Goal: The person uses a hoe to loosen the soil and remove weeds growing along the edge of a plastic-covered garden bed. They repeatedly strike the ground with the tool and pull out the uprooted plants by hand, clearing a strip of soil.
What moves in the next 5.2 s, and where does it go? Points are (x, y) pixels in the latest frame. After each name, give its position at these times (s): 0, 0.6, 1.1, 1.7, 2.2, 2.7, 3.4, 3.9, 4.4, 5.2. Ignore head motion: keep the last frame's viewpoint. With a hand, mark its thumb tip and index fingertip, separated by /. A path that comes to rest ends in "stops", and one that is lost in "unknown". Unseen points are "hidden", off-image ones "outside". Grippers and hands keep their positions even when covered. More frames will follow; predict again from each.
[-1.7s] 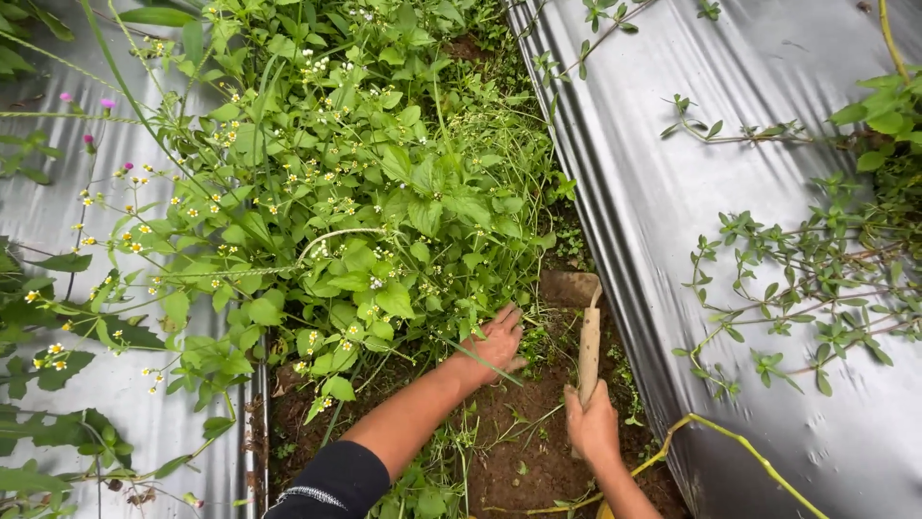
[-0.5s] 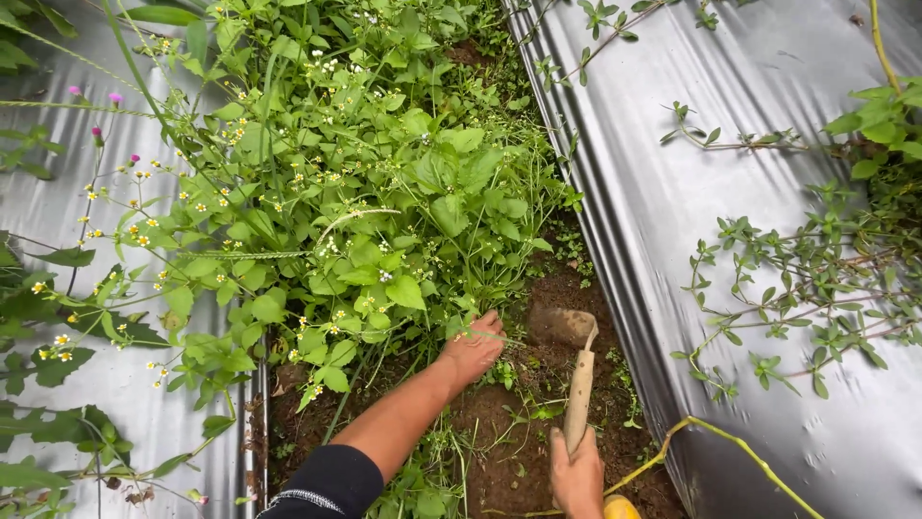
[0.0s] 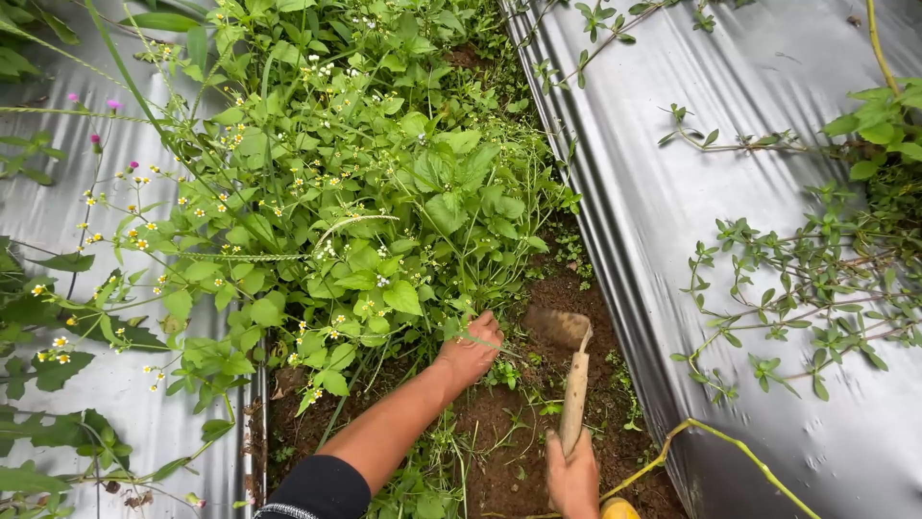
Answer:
wooden-handled hand hoe: (578, 375) (592, 317) (589, 293) (569, 311) (574, 315) (578, 328) (561, 296) (570, 277) (548, 278) (608, 233)
clump of uprooted green weeds: (473, 308) (467, 313) (465, 313) (461, 316) (461, 319) (459, 320) (458, 321) (458, 322) stops
left hand: (454, 345)/(496, 333) (454, 326)/(477, 324) (455, 330)/(476, 321) (463, 349)/(481, 333) (454, 338)/(473, 327) (454, 338)/(472, 327) (472, 359)/(465, 351) (469, 360)/(468, 347) (467, 360)/(462, 354) (460, 361)/(459, 359)
right hand: (552, 432)/(559, 439) (564, 375)/(571, 381) (560, 354)/(571, 360) (552, 364)/(561, 369) (556, 368)/(565, 378) (553, 384)/(561, 393) (542, 345)/(547, 355) (542, 333)/(556, 340) (530, 329)/(542, 336) (551, 291)/(570, 298)

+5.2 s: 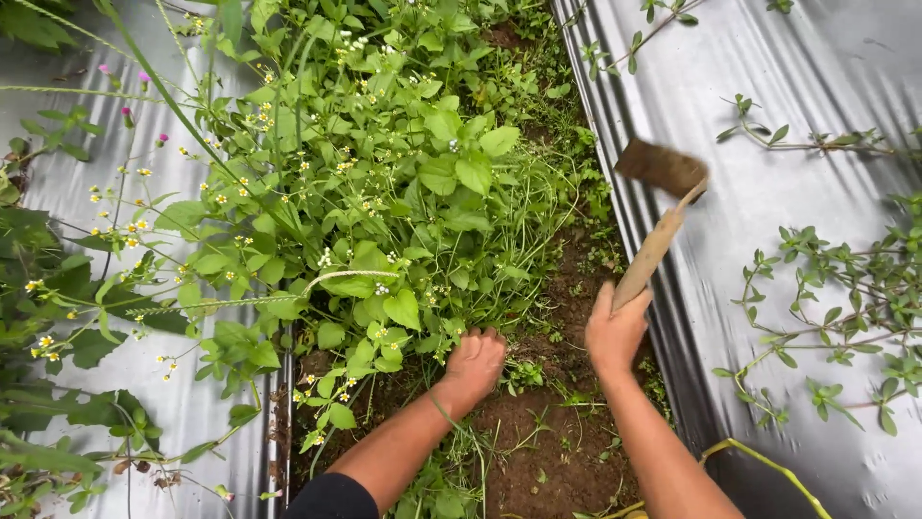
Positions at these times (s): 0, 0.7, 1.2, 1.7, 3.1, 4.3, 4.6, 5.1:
wooden-handled hand hoe: (660, 235) (606, 312) (591, 330) (550, 367) (575, 379) (585, 349) (576, 346) (572, 368)
clump of uprooted green weeds: (481, 321) (480, 324) (478, 324) (509, 297) (495, 307) (482, 330) stops
left hand: (488, 356)/(487, 354) (479, 358)/(494, 341) (487, 379)/(491, 343) (508, 324)/(565, 310) (501, 368)/(528, 327) (484, 373)/(507, 357) stops
right hand: (592, 294)/(611, 302) (584, 367)/(590, 375) (573, 386)/(577, 394) (531, 427)/(538, 428) (556, 440)/(564, 449) (572, 401)/(574, 406) (561, 404)/(561, 406) (552, 422)/(554, 431)

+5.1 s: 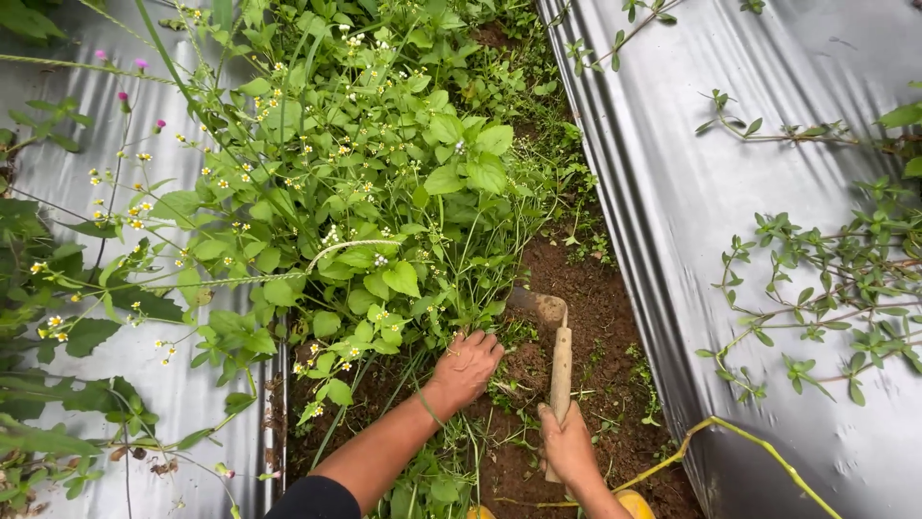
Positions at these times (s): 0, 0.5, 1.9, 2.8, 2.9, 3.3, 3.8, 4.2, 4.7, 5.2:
wooden-handled hand hoe: (562, 352) (552, 402) (568, 366) (542, 348) (551, 342) (569, 339) (546, 354) (556, 359) (517, 405) (588, 329)
clump of uprooted green weeds: (473, 323) (479, 329) (429, 344) (429, 352) (431, 351) (430, 351) (429, 354) (430, 354) (434, 355) (407, 336)
left hand: (478, 362)/(500, 342) (485, 365)/(534, 349) (447, 404)/(444, 369) (457, 412)/(448, 376) (458, 411)/(448, 376) (457, 413)/(449, 375) (458, 415)/(450, 374) (458, 415)/(451, 374) (437, 414)/(480, 351) (423, 394)/(429, 355)
right hand: (543, 404)/(545, 412) (535, 465)/(551, 471) (539, 428)/(542, 437) (530, 401)/(532, 404) (532, 399)/(535, 397) (532, 400)/(535, 401) (529, 414)/(533, 420) (533, 420)/(536, 423) (505, 478)/(520, 471) (552, 386)/(555, 391)

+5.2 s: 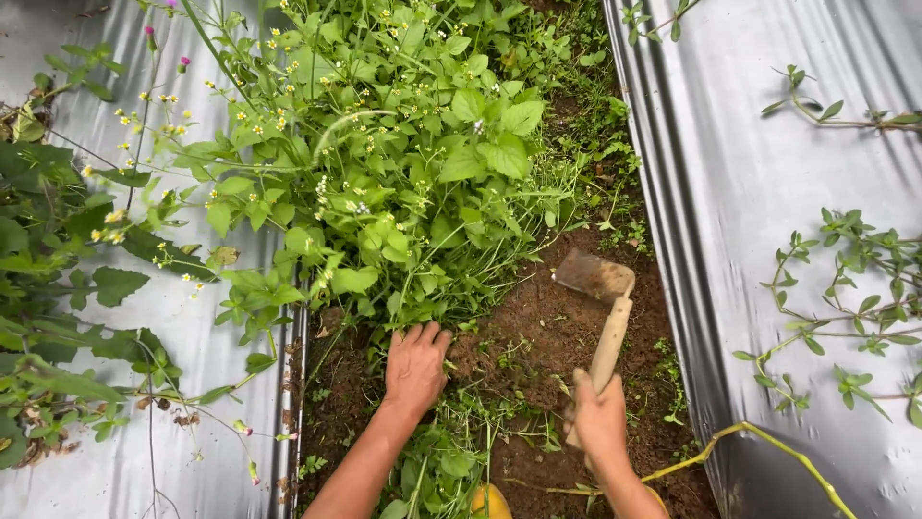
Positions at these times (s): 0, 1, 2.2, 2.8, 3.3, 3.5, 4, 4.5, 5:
wooden-handled hand hoe: (615, 321) (593, 302) (538, 329) (545, 332) (541, 336) (532, 346) (510, 365) (515, 388) (518, 279)
clump of uprooted green weeds: (425, 314) (427, 326) (428, 330) (429, 330) (427, 330) (427, 333) (440, 332) (434, 337) (432, 346)
left hand: (438, 373)/(446, 335) (444, 387)/(448, 345) (447, 391)/(448, 346) (449, 391)/(450, 345) (450, 394)/(450, 345) (447, 392)/(450, 345) (441, 385)/(465, 345) (449, 397)/(458, 359) (455, 403)/(452, 382)
right hand: (573, 377)/(574, 383) (547, 353)/(551, 354) (520, 392)/(527, 388) (528, 399)/(532, 402) (525, 403)/(532, 402) (518, 408)/(524, 408) (501, 437)/(513, 435) (508, 460)/(518, 456) (551, 348)/(561, 342)

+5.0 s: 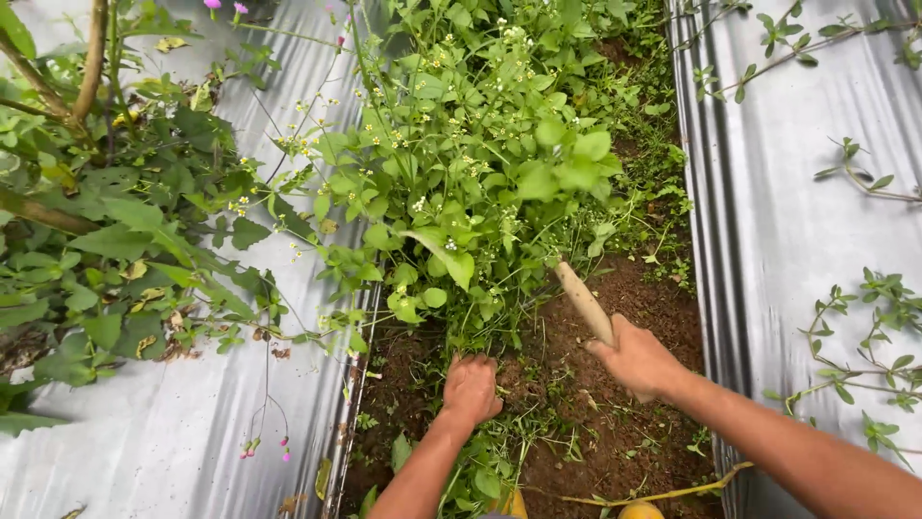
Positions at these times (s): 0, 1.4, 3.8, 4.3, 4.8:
wooden-handled hand hoe: (573, 285) (544, 359) (614, 285) (622, 272) (626, 279)
clump of uprooted green weeds: (474, 343) (436, 425) hidden hidden hidden
left hand: (488, 399)/(487, 380) (497, 493)/(450, 472) (500, 305)/(529, 308) (501, 311)/(506, 315) (493, 311)/(504, 302)
right hand: (596, 349)/(604, 347) (569, 425)/(570, 422) (613, 339)/(616, 343) stops

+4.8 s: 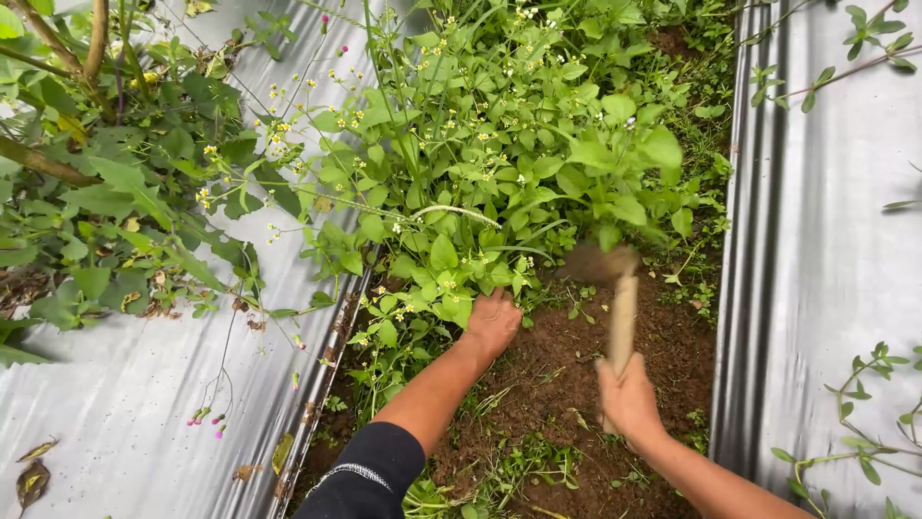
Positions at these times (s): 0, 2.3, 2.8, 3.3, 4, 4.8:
wooden-handled hand hoe: (624, 300) (576, 318) (578, 333) (582, 352) (589, 315) (595, 260)
left hand: (490, 311)/(504, 303) (482, 338)/(484, 338) (483, 356)/(495, 329) (480, 368)/(471, 384) (484, 292)/(515, 283) (472, 312)/(473, 309)
right hand: (601, 361)/(605, 367) (575, 372)/(576, 375) (574, 400)/(575, 398) (577, 419)/(579, 417) (576, 378)/(580, 377) (569, 321)/(575, 330)

